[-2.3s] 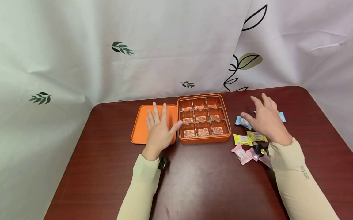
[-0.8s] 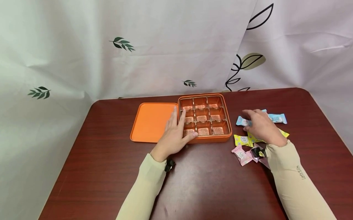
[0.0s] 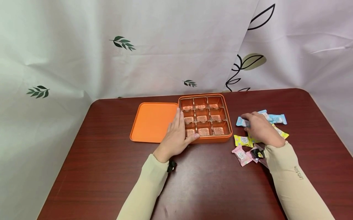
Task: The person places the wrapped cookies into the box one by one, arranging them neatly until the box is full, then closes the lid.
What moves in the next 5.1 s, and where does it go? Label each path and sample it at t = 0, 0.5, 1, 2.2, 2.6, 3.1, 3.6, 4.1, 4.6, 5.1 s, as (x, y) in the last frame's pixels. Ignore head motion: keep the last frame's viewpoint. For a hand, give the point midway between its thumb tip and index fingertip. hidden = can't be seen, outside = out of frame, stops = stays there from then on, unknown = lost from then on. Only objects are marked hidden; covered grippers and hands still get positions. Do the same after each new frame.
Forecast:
blue wrapped cookie: (244, 122) (244, 122) (244, 121) (239, 109) (237, 105) (233, 102) (229, 101) (225, 99) (221, 98) (218, 100)
right hand: (243, 123) (244, 122) (245, 121) (240, 109) (237, 105) (233, 101) (229, 101) (224, 99) (219, 98) (217, 99)

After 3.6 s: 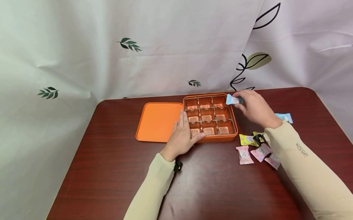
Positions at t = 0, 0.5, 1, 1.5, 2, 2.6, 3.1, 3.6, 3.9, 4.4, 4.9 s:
blue wrapped cookie: (234, 100) (230, 98) (226, 97) (223, 99) (221, 101) stops
right hand: (234, 100) (229, 98) (224, 98) (222, 99) (220, 100) (218, 101) (218, 103) (218, 104) (219, 104) (219, 101) (226, 100)

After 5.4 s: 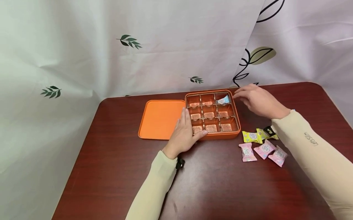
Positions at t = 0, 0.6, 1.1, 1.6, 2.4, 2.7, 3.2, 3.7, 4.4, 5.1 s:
blue wrapped cookie: (272, 110) (272, 110) (272, 110) (272, 110) (272, 110) (271, 111) (269, 110) (268, 111) (266, 109) (263, 107)
right hand: (237, 98) (251, 96) (263, 98) (270, 104) (272, 110) (272, 111) (271, 111) (270, 111) (267, 110) (263, 107)

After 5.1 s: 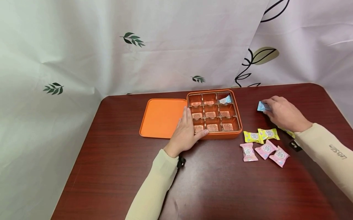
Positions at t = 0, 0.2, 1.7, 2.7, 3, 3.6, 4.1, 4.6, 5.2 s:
blue wrapped cookie: (265, 107) (264, 106) (253, 102) (242, 99) (238, 98) (228, 95) (221, 95) (215, 96) (215, 94)
right hand: (265, 107) (265, 107) (252, 101) (240, 98) (236, 97) (226, 95) (219, 95) (213, 95) (212, 93)

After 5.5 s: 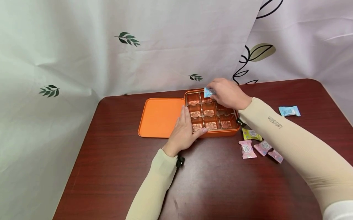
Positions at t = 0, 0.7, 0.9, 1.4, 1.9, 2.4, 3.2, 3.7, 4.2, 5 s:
blue wrapped cookie: (210, 93) (206, 97) stops
right hand: (208, 91) (205, 97) (205, 97) (204, 98) (203, 100) (203, 100) (207, 98) (212, 96) (225, 96) (248, 100)

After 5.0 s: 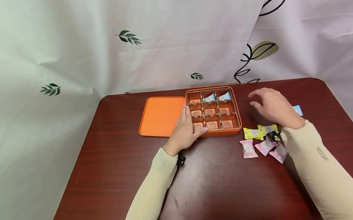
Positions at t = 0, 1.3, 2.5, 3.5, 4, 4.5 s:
blue wrapped cookie: (296, 110) (296, 110) (293, 108) (295, 101) (291, 101) (281, 101)
right hand: (250, 99) (278, 105) (292, 107) (294, 99) (292, 96) (284, 96)

